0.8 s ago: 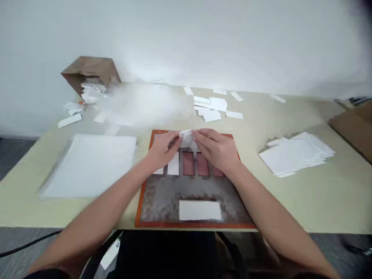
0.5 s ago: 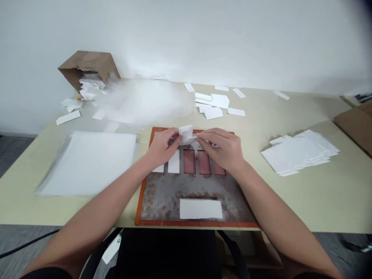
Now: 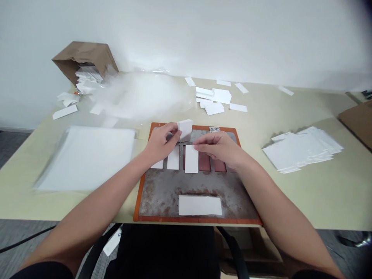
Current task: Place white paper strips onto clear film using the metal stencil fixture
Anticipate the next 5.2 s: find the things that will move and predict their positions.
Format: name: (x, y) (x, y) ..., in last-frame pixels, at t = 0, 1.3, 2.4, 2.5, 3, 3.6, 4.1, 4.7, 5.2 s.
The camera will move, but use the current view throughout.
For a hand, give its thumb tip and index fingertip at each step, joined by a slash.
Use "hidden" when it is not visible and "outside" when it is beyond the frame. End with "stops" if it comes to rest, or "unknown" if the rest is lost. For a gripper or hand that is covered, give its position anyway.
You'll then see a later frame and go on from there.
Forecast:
white paper strip: hidden hidden hidden hidden hidden (203, 129) (207, 155) stops
right hand: (192, 147)/(192, 146) (193, 146)/(191, 148) (191, 153)/(189, 152) (191, 154)/(189, 153) (201, 137)/(194, 126) (213, 128)/(217, 127) (210, 147)/(215, 145) (208, 149)/(212, 148) (209, 149)/(212, 148)

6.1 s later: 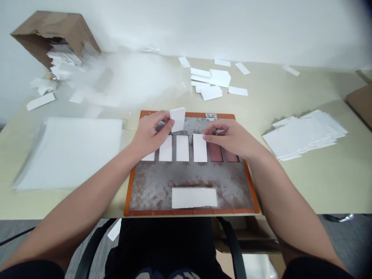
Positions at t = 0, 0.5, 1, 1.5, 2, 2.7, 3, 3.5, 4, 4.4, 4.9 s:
left hand: (171, 122)/(170, 127) (171, 122)/(170, 128) (170, 122)/(170, 128) (177, 127)/(177, 128) (176, 125)/(176, 129) (172, 125)/(173, 128) stops
right hand: (203, 138)/(205, 140) (202, 138)/(204, 140) (201, 145)/(203, 145) (199, 135)/(191, 115) (199, 134)/(192, 117) (219, 129)/(220, 128) (218, 134)/(222, 134) (218, 136)/(221, 136) (218, 137)/(220, 136) (218, 136)/(220, 137) (217, 137)/(219, 140)

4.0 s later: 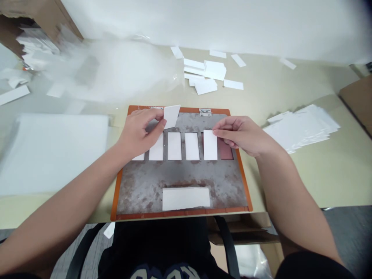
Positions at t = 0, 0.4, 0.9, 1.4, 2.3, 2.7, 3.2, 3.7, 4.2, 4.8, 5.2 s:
white paper strip stack: (171, 116) (172, 116) (171, 116) (171, 116) (194, 132) (227, 143) (228, 144) stops
left hand: (163, 121)/(163, 127) (163, 122)/(163, 127) (163, 121)/(163, 126) (162, 121)/(163, 126) (176, 137)/(176, 131) (160, 121)/(165, 117) (161, 122)/(166, 119) stops
right hand: (211, 134)/(214, 133) (212, 133)/(214, 134) (210, 134)/(213, 137) (209, 138)/(212, 137) (205, 129)/(203, 125) (229, 134)/(230, 131) (227, 135)/(227, 133) (226, 135)/(226, 132) (225, 135)/(225, 134) stops

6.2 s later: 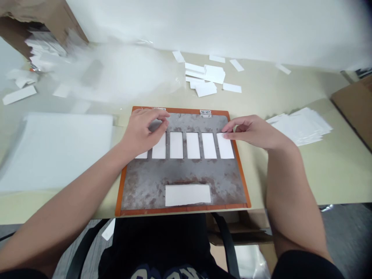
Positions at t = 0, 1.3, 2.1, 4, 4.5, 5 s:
right hand: (223, 137)/(224, 135) (223, 139)/(226, 136) (224, 149)/(226, 141) (192, 195)/(176, 191) (190, 196)/(176, 194) (201, 197)/(179, 193)

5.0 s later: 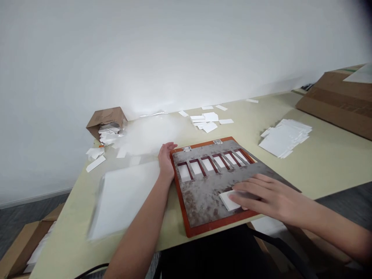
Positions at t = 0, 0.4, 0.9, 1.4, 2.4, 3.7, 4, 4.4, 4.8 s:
hinged metal stencil plate: (221, 174) (214, 158) (211, 120) (195, 117) (195, 122) stops
left hand: (163, 142)/(172, 145) (161, 142)/(172, 145) (159, 142)/(171, 144) (159, 142)/(166, 140) (169, 141)/(169, 137) (177, 173)/(182, 168) stops
right hand: (249, 196)/(231, 198) (250, 163)/(228, 162) (214, 83)/(227, 102) (188, 87)/(194, 95) (185, 127)/(182, 119) (191, 185)/(192, 172) stops

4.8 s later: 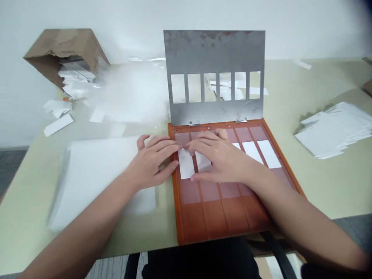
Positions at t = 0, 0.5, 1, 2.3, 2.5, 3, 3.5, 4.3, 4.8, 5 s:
left hand: (175, 160)/(182, 152) (175, 160)/(182, 149) (175, 160)/(182, 150) (177, 170)/(181, 173) (184, 186)/(184, 172) (187, 182)/(183, 172) (185, 172)/(183, 170) (182, 170)/(186, 149) (202, 203)/(193, 189) (207, 204)/(199, 184)
right hand: (192, 178)/(194, 159) (192, 177)/(189, 152) (193, 177)/(189, 153) (194, 199)/(190, 167) (193, 195)/(191, 166) (188, 169)/(191, 163) (191, 162)/(193, 166) (191, 157)/(192, 164) (191, 156)/(188, 159) (191, 155)/(188, 158)

